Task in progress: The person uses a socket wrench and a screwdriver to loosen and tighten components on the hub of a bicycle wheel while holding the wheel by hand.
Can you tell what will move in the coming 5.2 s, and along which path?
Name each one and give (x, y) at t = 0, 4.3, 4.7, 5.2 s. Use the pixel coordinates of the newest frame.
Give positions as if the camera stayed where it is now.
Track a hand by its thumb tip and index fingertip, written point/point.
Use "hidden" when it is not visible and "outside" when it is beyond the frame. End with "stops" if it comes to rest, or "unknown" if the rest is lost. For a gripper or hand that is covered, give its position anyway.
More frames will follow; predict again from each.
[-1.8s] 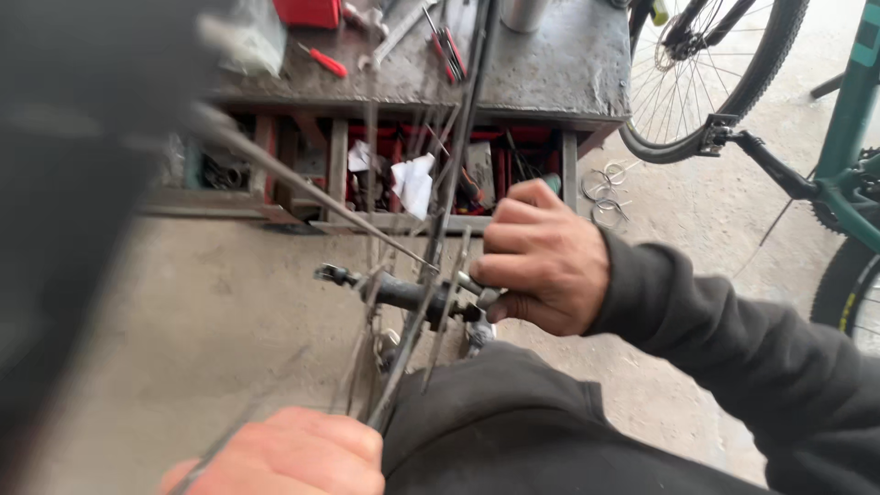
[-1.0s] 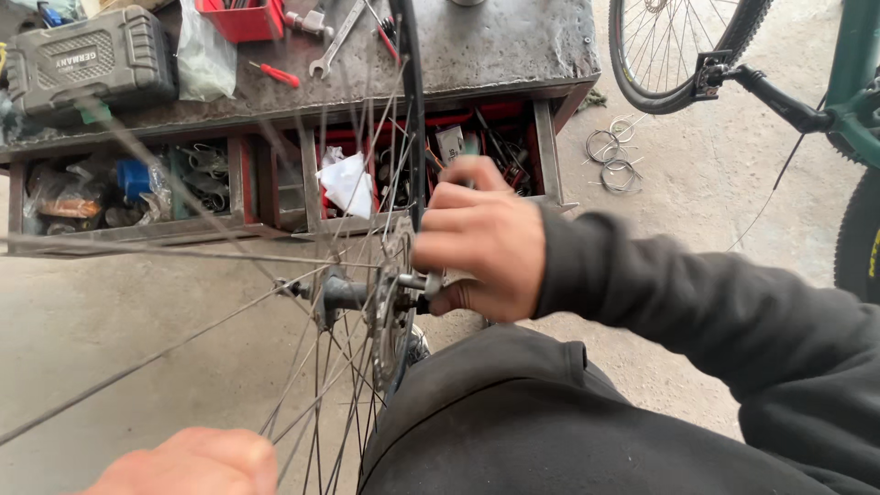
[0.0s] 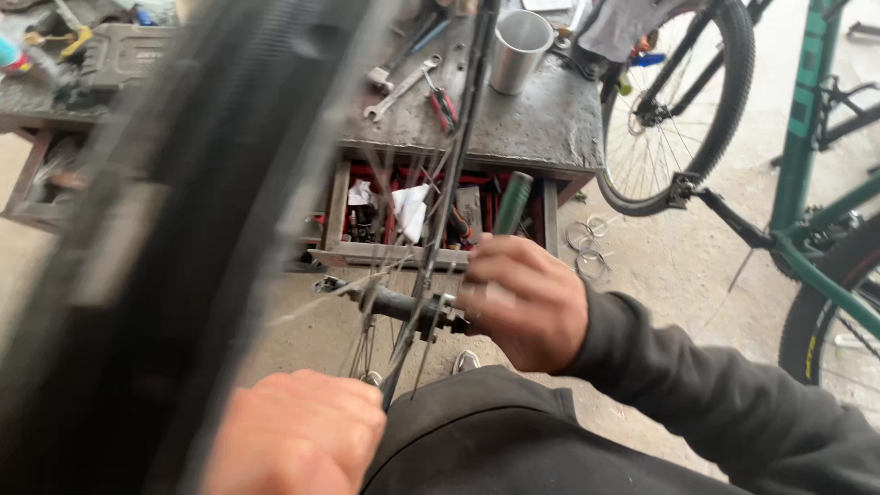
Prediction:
black spoked bicycle wheel: (399, 305) (417, 294) (387, 303) (391, 299)
green-handled ratchet socket wrench: (495, 247) (472, 286) (468, 291) (463, 305)
left hand: outside (295, 462)/(382, 411) (275, 461)/(373, 396) (340, 252)/(376, 251)
right hand: (471, 316)/(460, 306) (471, 304)/(453, 293) (468, 308)/(449, 292) (464, 281)/(430, 286)

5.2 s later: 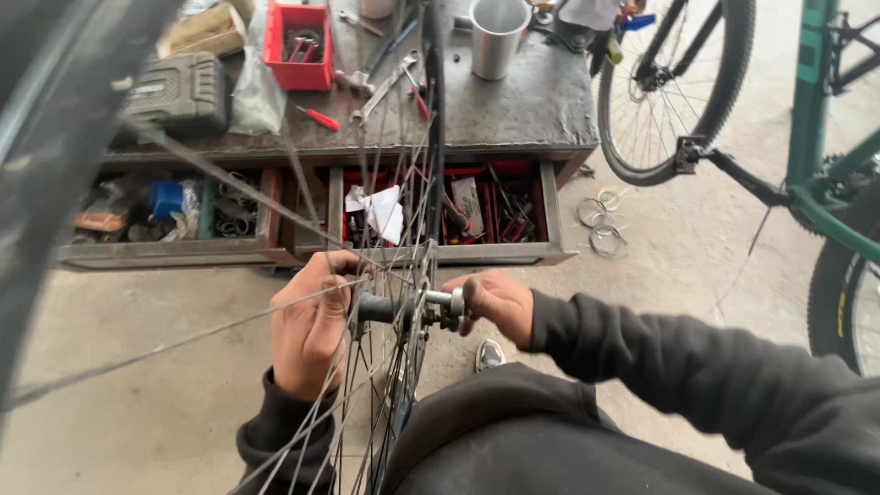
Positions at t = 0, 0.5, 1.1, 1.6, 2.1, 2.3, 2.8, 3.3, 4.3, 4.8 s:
black spoked bicycle wheel: (385, 308) (376, 299) (374, 298) (372, 303) (370, 297) (373, 300) (378, 300) stops
green-handled ratchet socket wrench: (465, 302) (455, 285) (460, 258) (454, 306) (455, 279) (459, 241) (461, 303) (458, 266) (455, 278) (464, 254)
left hand: (326, 267)/(367, 260) (329, 254)/(327, 296) (324, 252)/(323, 292) (326, 255)/(316, 302) (321, 251)/(327, 295) (321, 251)/(325, 297) (327, 248)/(330, 294) (330, 246)/(333, 289) (328, 246)/(327, 289) (333, 250)/(326, 294)
right hand: (462, 279)/(430, 287) (450, 287)/(456, 297) (452, 305)/(454, 274) (467, 278)/(449, 319) (459, 291)/(455, 289) (451, 311)/(447, 267) (465, 286)/(442, 288) (474, 303)/(453, 283) (463, 274)/(460, 292) (474, 300)/(483, 247)

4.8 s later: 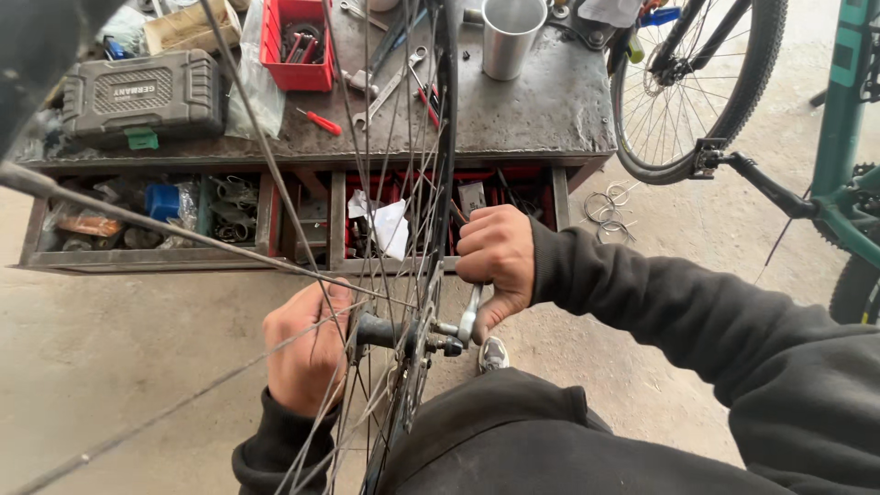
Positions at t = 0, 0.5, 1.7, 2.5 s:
green-handled ratchet socket wrench: (476, 289) (468, 269) (480, 271) (471, 316)
left hand: (336, 286)/(329, 330) (334, 281)/(334, 322) (340, 281)/(329, 327) (335, 279)/(340, 290)
right hand: (487, 343)/(496, 279) (472, 338)/(472, 273) (472, 354)/(451, 317) (468, 325)/(453, 306)

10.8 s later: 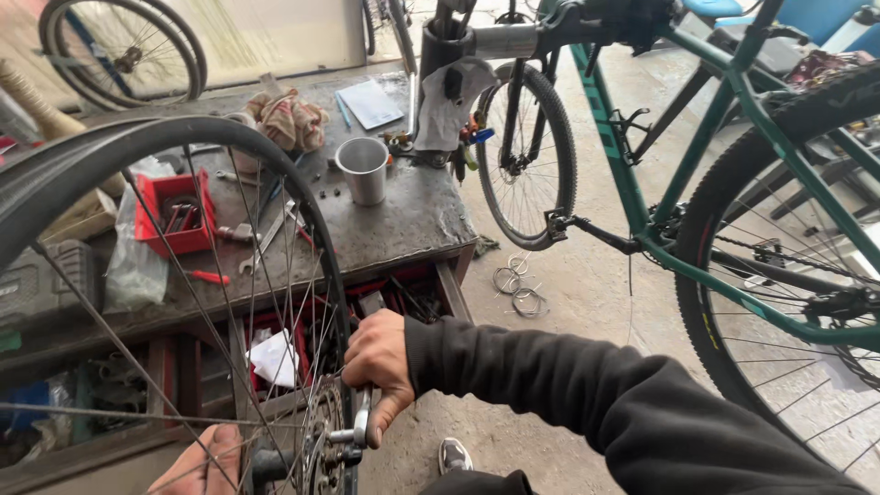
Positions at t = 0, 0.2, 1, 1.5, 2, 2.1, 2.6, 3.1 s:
green-handled ratchet socket wrench: (366, 401) (371, 426) (397, 434) (376, 438) outside outside outside outside
right hand: (381, 443)/(379, 377) (380, 448)/(382, 419) (385, 465)/(403, 445) (386, 490)/(391, 422) (357, 471)/outside (372, 462)/outside outside/(342, 482) outside/(344, 478)

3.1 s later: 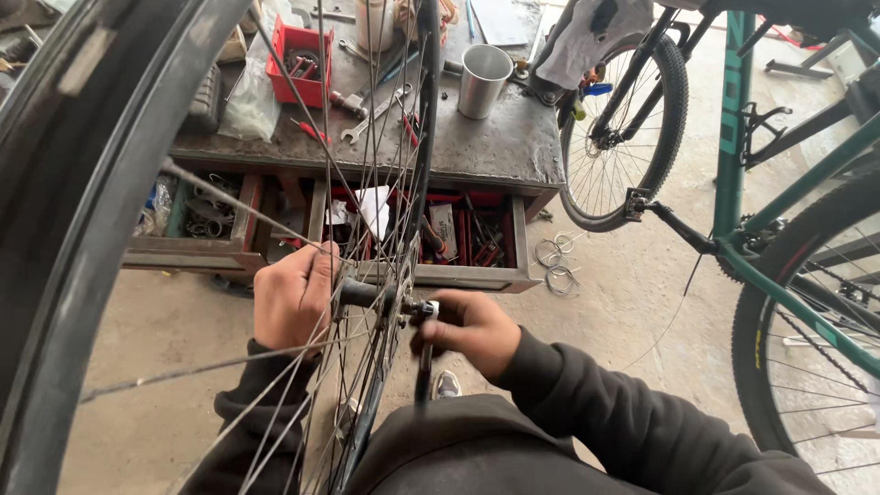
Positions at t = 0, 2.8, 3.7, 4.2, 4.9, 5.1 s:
green-handled ratchet socket wrench: (425, 355) (418, 321) (412, 351) (418, 331) (410, 362) (430, 286)
left hand: (326, 244)/(322, 284) (328, 260)/(329, 248) (326, 244)/(318, 283) stops
right hand: (413, 337)/(409, 319) (411, 331)/(413, 325) (407, 339)/(407, 334) (409, 332)/(406, 319) (407, 333)/(409, 335) (415, 320)/(416, 299)

